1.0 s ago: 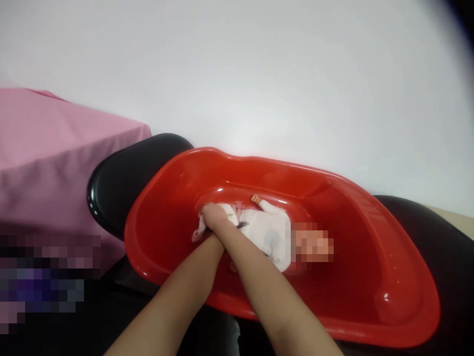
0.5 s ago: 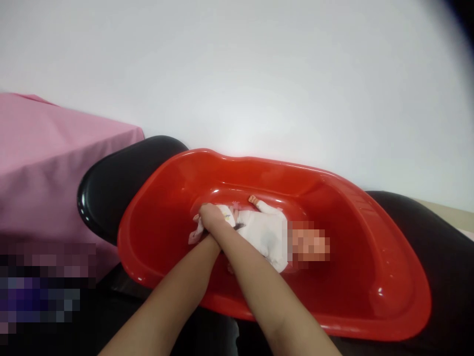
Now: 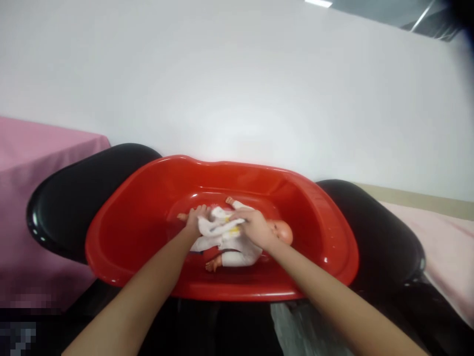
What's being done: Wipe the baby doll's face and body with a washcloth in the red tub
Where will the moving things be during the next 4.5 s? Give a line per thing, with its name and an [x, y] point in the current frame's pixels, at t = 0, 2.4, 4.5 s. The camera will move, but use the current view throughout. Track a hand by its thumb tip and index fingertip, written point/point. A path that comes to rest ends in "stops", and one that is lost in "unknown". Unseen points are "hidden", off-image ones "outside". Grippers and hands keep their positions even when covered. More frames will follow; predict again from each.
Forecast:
white washcloth with yellow print: [220, 231] [286, 270] [268, 258]
left hand: [209, 209]/[209, 213] outside/[203, 316] [230, 212]/[229, 208]
right hand: [244, 224]/[227, 223] [289, 286]/[286, 267] [278, 247]/[277, 260]

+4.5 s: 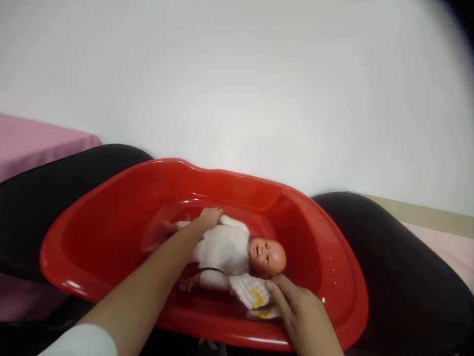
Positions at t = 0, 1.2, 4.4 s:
white washcloth with yellow print: [253, 295] [221, 213] [215, 229]
left hand: [223, 222]/[222, 217] [221, 225]/[224, 215] [224, 211]/[223, 217]
right hand: [266, 282]/[266, 297] [224, 230]/[220, 226] [223, 228]/[219, 220]

